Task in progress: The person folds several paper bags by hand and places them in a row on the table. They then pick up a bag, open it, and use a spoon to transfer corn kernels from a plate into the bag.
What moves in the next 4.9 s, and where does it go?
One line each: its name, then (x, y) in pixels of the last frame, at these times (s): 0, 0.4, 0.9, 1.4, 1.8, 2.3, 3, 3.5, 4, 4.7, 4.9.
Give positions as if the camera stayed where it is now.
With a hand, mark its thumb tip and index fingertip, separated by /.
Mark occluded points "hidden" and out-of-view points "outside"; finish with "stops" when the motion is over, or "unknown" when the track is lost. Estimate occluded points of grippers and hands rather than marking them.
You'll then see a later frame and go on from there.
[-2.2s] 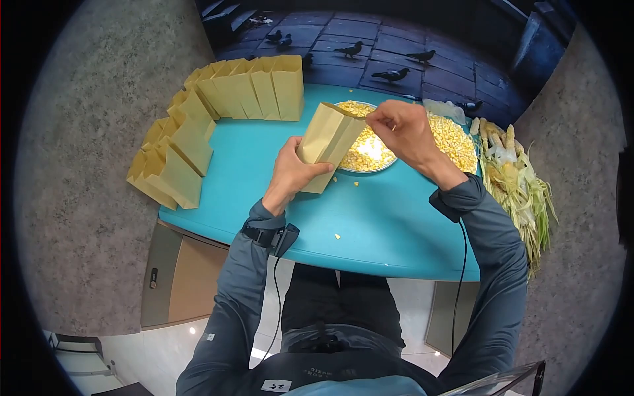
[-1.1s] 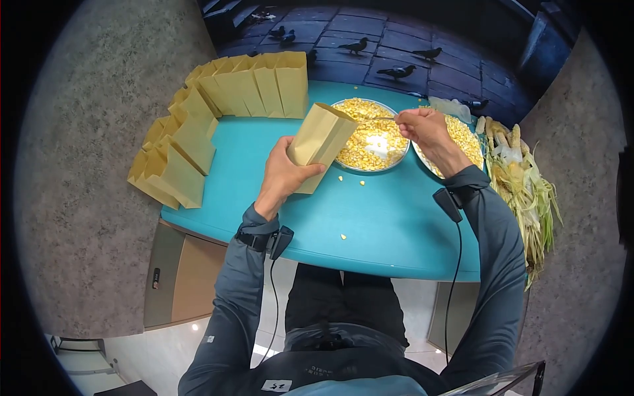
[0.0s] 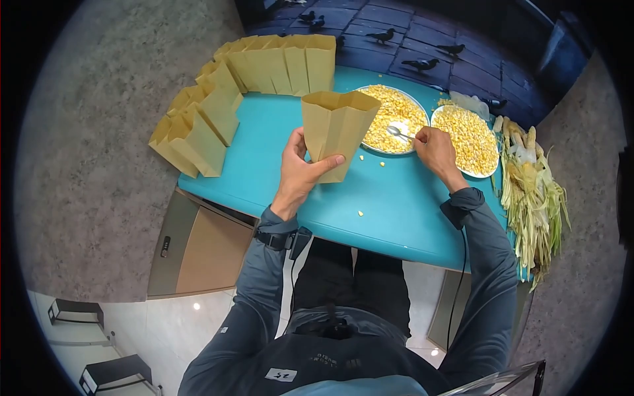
brown paper bag: (335, 134) (334, 145) (363, 191) (321, 171) (311, 166) (287, 159) (211, 143) stops
brown paper bag: (221, 83) (221, 83) (221, 83) (221, 83) (221, 83) (221, 83) (221, 83) (219, 81) (233, 86) (310, 154) (320, 167)
left hand: (344, 158)/(323, 130) (346, 173)/(327, 140) (359, 220)/(349, 170) (318, 191)/(311, 148) (318, 211)/(281, 166) (299, 198)/(271, 176) (230, 172)/(222, 173) (236, 177)/(228, 181) (256, 191)/(250, 192) (318, 168)/(269, 137) (328, 176)/(289, 142)
right hand: (416, 140)/(420, 141) (400, 134)/(401, 125) (400, 189)/(370, 159) (345, 168)/(322, 153) (320, 184)/(334, 130) (274, 167)/(272, 159) (204, 145)/(201, 136) (198, 72)/(196, 67) (228, 70)/(222, 69) (306, 121)/(311, 118) (325, 141)/(326, 136)

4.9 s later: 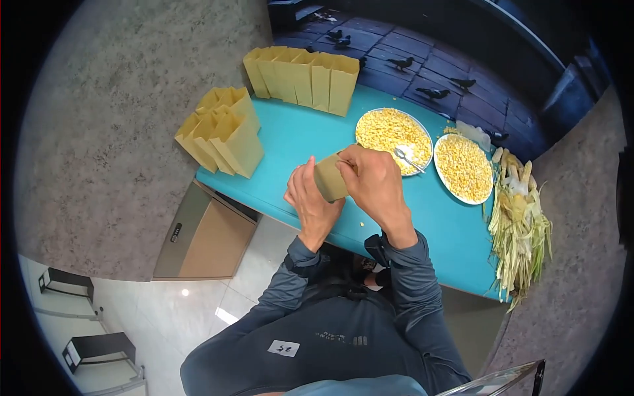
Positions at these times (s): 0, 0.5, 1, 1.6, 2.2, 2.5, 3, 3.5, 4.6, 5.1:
brown paper bag: (331, 178) (304, 172) (307, 176) (310, 174) (327, 146) (330, 145) (351, 151) (351, 145) (347, 148) (359, 148)
metal spoon: (407, 159) (407, 159) (409, 161) (409, 151) (405, 151) (401, 147) (416, 135) (430, 130) (403, 143) (411, 132)
left hand: (339, 190)/(311, 158) (320, 196)/(295, 169) (324, 204)/(305, 171) (320, 202)/(313, 168) (316, 167)/(326, 133) (320, 163)/(329, 127) (341, 167)/(345, 129) (348, 166)/(344, 133) (332, 168)/(328, 136) (340, 167)/(338, 134)
right hand: (343, 164)/(345, 160) (434, 177)/(439, 174) (422, 171)/(429, 171) (417, 151)/(421, 149) (415, 148)/(415, 148) (409, 146)/(409, 145) (423, 134)/(424, 134) (437, 129)/(437, 126) (413, 143)/(413, 144) (428, 132)/(428, 131)

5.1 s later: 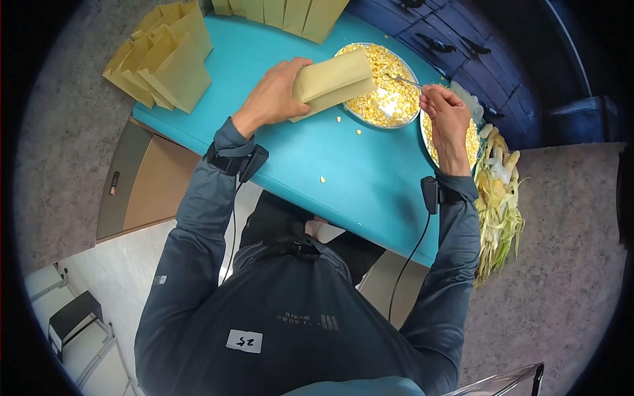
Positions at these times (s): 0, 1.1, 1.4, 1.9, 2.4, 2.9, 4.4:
metal spoon: (406, 81) (396, 87) (410, 82) (419, 101) (382, 92) (421, 81) (385, 91)
left hand: (305, 106)/(310, 65) (298, 114)/(295, 71) (314, 116)/(312, 72) (312, 111)/(306, 68) (303, 112)/(301, 68) (324, 112)/(322, 68) (309, 107)/(309, 66)
right hand: (427, 88)/(426, 86) (410, 92)/(411, 92) (427, 86)/(425, 85) (430, 98)/(432, 98) (393, 93)/(393, 93) (435, 86)/(435, 87) (393, 96)/(394, 97)

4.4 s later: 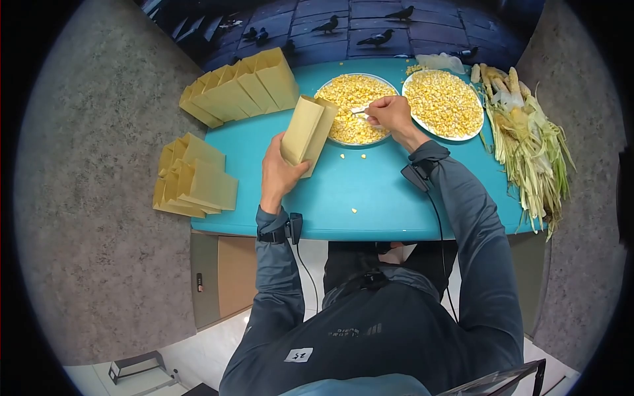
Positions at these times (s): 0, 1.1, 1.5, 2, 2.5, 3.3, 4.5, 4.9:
brown paper bag: (308, 135) (321, 137) (312, 146) (306, 149) (302, 158) (297, 150) (319, 135) (324, 134)
metal spoon: (361, 111) (381, 104) (398, 128) (393, 134) (393, 133) (397, 119) (375, 91) (349, 95)
left hand: (309, 163)/(289, 134) (324, 166)/(298, 139) (324, 173)/(293, 152) (322, 174)/(295, 158) (318, 183)/(291, 163) (311, 177)/(282, 156) (322, 167)/(298, 137) (328, 164)/(303, 136)
right hand: (369, 110)/(370, 110) (396, 107)/(397, 104) (415, 129)/(418, 128) (411, 137)/(414, 136) (410, 135)/(414, 133) (408, 105)/(410, 104) (385, 84)/(387, 86) (360, 94)/(358, 90)

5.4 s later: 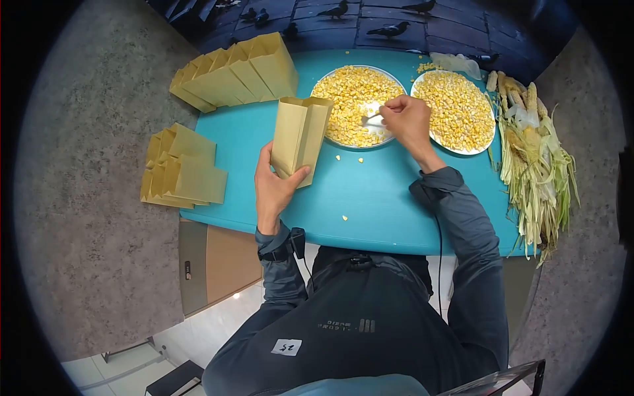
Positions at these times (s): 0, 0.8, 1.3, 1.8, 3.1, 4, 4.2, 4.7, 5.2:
brown paper bag: (300, 140) (313, 139) (319, 139) (303, 139) (309, 138) (287, 140) (280, 143) (287, 144) (293, 144)
metal spoon: (373, 116) (373, 90) (352, 96) (378, 108) (373, 91) (345, 117) (352, 111) (368, 111) (361, 113)
left hand: (308, 169)/(282, 142) (319, 171)/(291, 141) (322, 170)/(295, 140) (310, 170)/(283, 142) (314, 169)/(287, 140) (299, 167)/(273, 146) (294, 170)/(268, 150) (299, 171)/(272, 149) (306, 173)/(279, 150)
right hand: (384, 108)/(385, 109) (391, 82)/(392, 83) (368, 99)/(367, 96) (390, 97)/(390, 97) (388, 86)/(390, 87) (356, 116)/(358, 114) (362, 112)/(364, 111) (381, 111)/(382, 109) (371, 106)/(372, 106)

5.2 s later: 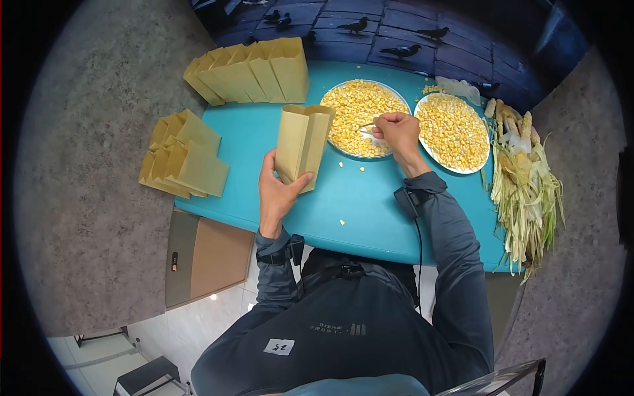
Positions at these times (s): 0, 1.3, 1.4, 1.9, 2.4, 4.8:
brown paper bag: (302, 146) (339, 142) (334, 142) (309, 138) (322, 138) (315, 141)
metal spoon: (368, 125) (368, 103) (380, 96) (370, 120) (387, 100) (367, 118)
left hand: (311, 174)/(287, 149) (332, 175)/(312, 139) (329, 174)/(309, 139) (311, 169)/(288, 142) (320, 169)/(299, 139) (315, 170)/(293, 144)
right hand: (378, 119)/(379, 120) (385, 105)/(386, 99) (396, 100)/(397, 97) (379, 115)/(380, 117) (401, 97)/(402, 98) (379, 114)/(379, 113)

